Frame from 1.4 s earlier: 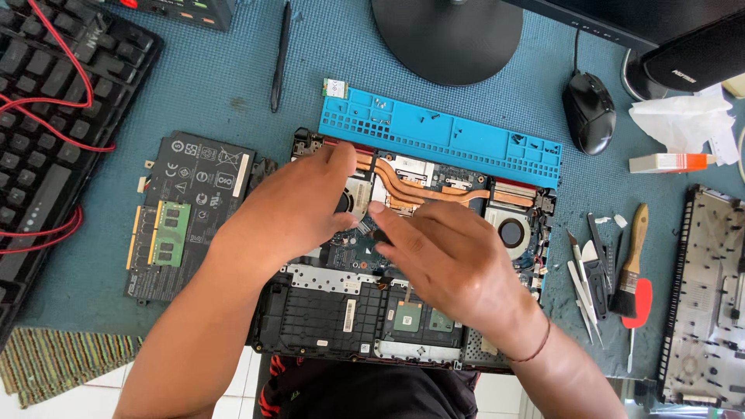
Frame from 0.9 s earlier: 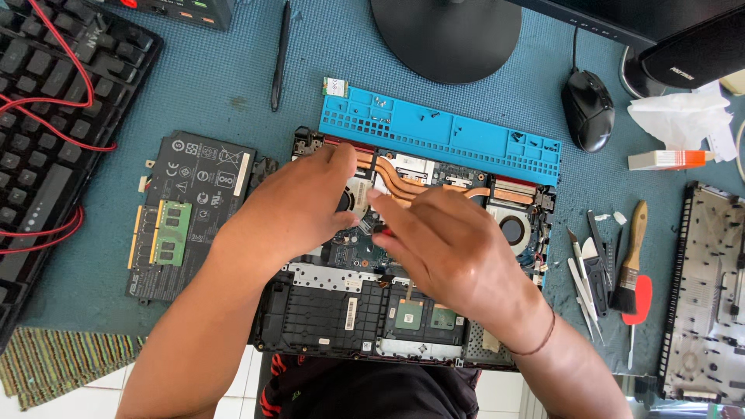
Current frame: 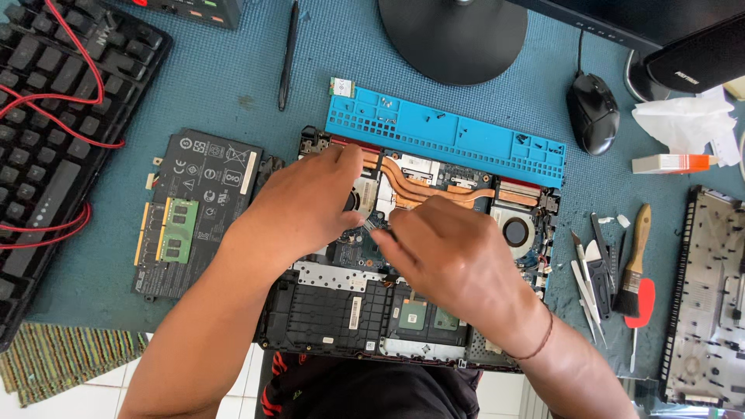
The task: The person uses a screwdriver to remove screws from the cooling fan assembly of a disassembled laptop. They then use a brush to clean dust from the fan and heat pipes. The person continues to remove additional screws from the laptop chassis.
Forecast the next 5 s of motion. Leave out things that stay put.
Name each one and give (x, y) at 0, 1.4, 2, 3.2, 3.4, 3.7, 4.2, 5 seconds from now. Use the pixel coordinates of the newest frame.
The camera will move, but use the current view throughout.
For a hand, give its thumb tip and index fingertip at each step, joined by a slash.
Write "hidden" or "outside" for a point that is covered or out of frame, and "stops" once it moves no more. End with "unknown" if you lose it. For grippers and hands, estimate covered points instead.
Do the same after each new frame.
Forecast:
black and red screwdriver: (385, 230) hidden hidden hidden (423, 215) (529, 176) (549, 152) (527, 147)
left hand: (358, 220)/(349, 174) (354, 219)/(352, 173) (357, 220)/(356, 173) (356, 222)/(355, 190) (366, 233)/(363, 188) (368, 230)/(370, 187) (373, 230)/(377, 178) (419, 233)/(417, 212)
right hand: (374, 229)/(413, 248) (372, 240)/(409, 232) (373, 237)/(420, 229) (366, 238)/(418, 243) (404, 222)/(449, 227) (523, 178)/(534, 167) (548, 160)/(561, 146) (531, 152)/(541, 144)

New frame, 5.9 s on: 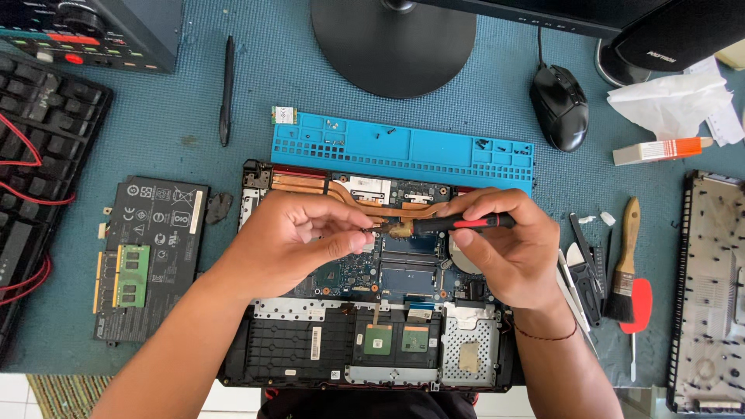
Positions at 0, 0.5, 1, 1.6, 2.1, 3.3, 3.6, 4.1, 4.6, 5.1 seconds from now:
black and red screwdriver: (447, 223) (448, 222) (446, 221) (439, 229) (436, 223) (281, 247) (256, 253) (232, 257) hidden hidden
left hand: (364, 244)/(373, 228) (362, 238)/(370, 226) (360, 231)/(366, 221) (355, 226)/(363, 211) (237, 178)/(254, 179) (263, 223)/(245, 224) (262, 226)/(250, 227) (260, 226)/(255, 227) (256, 226)/(242, 233) (253, 226)/(234, 237)
right hand: (458, 232)/(470, 221) (462, 228)/(475, 215) (460, 230)/(473, 217) (460, 239)/(468, 229) (449, 235)/(467, 216) (292, 257)/(280, 235) (271, 261)/(250, 235) (250, 262)/(227, 241) (236, 269)/(184, 266) (237, 266)/(183, 272)

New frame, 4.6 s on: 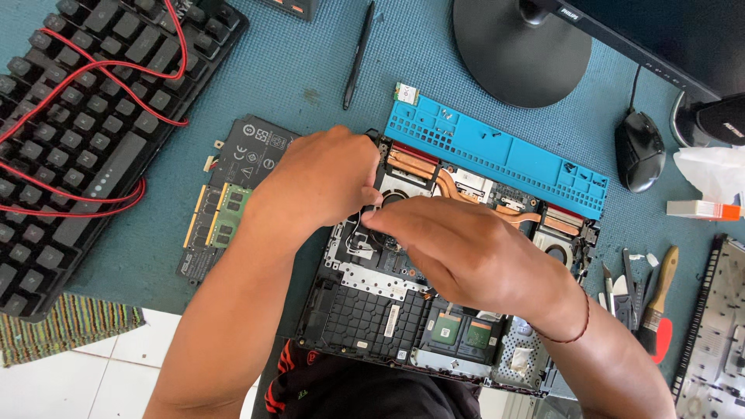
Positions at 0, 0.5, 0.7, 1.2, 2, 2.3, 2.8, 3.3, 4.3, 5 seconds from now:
left hand: (368, 195)/(353, 199) (365, 194)/(348, 201) (364, 197)/(353, 199) (372, 199)/(358, 197) (353, 190)/(357, 196) (371, 198)/(354, 199) (369, 195)/(357, 199) (344, 190)/(341, 201) (369, 194)/(357, 192) (368, 195)/(361, 187)
right hand: (405, 234)/(374, 219) (404, 231)/(365, 225) (390, 230)/(370, 217) (381, 236)/(404, 220) (393, 239)/(368, 198) (381, 231)/(415, 229) (398, 234)/(384, 208) (400, 240)/(376, 203) (389, 237)/(398, 215) (382, 244)/(406, 226)

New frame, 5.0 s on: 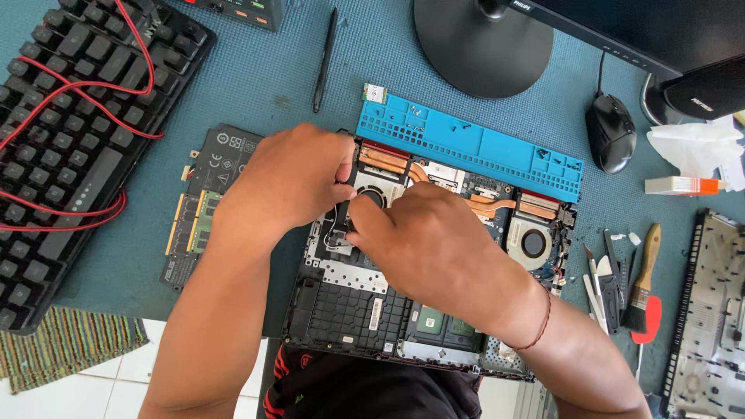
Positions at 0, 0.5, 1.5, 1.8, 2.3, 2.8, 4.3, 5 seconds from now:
black and red screwdriver: (350, 226) (367, 224) (541, 259) (529, 256) (495, 226) (439, 166) (374, 138) (373, 134)
left hand: (340, 192)/(332, 185) (351, 187)/(338, 184) (457, 255)/(432, 238) (453, 247)/(426, 231) (422, 216)/(390, 209) (351, 184)/(317, 172) stops
right hand: (350, 236)/(371, 217) (360, 233)/(394, 225) (563, 262)/(573, 253) (538, 262)/(560, 252) (497, 229)/(520, 216) (443, 175)/(460, 146) (376, 148)/(362, 103) (376, 144)/(360, 94)

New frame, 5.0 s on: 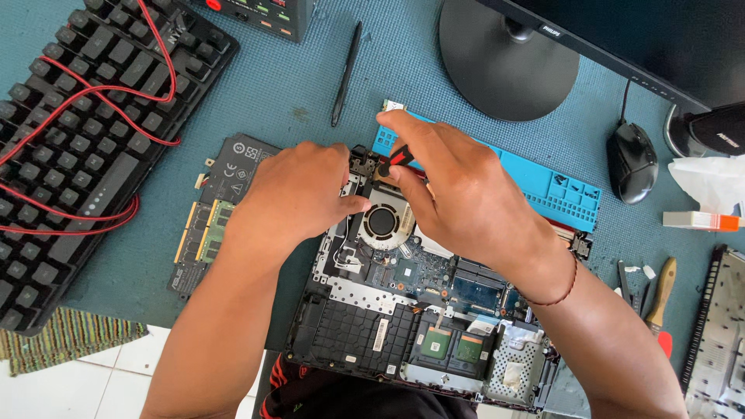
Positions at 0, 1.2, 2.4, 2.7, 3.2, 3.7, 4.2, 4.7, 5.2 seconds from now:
right hand: (398, 169)/(386, 120) (357, 168)/(415, 172) (379, 165)/(398, 132) (370, 167)/(404, 125) (374, 166)/(407, 154) (385, 169)/(393, 154) (390, 165)/(382, 137) (372, 168)/(410, 159) (356, 172)/(422, 171)

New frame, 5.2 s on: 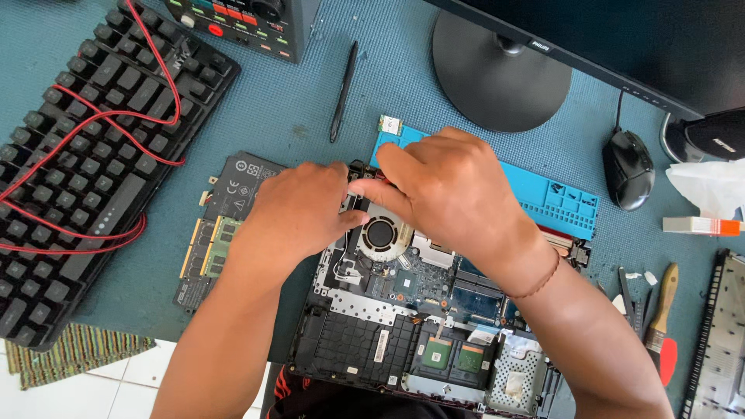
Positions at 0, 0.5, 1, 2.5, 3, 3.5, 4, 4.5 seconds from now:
left hand: (363, 217)/(334, 196) (362, 217)/(335, 195) (362, 217)/(334, 197) (363, 218)/(335, 185) stops
right hand: (352, 189)/(416, 187) (352, 190)/(402, 184) (388, 185)/(375, 161) (353, 180)/(406, 183) (370, 190)/(400, 182) (386, 191)/(401, 188) (389, 196)/(388, 176) (389, 189)/(389, 166)

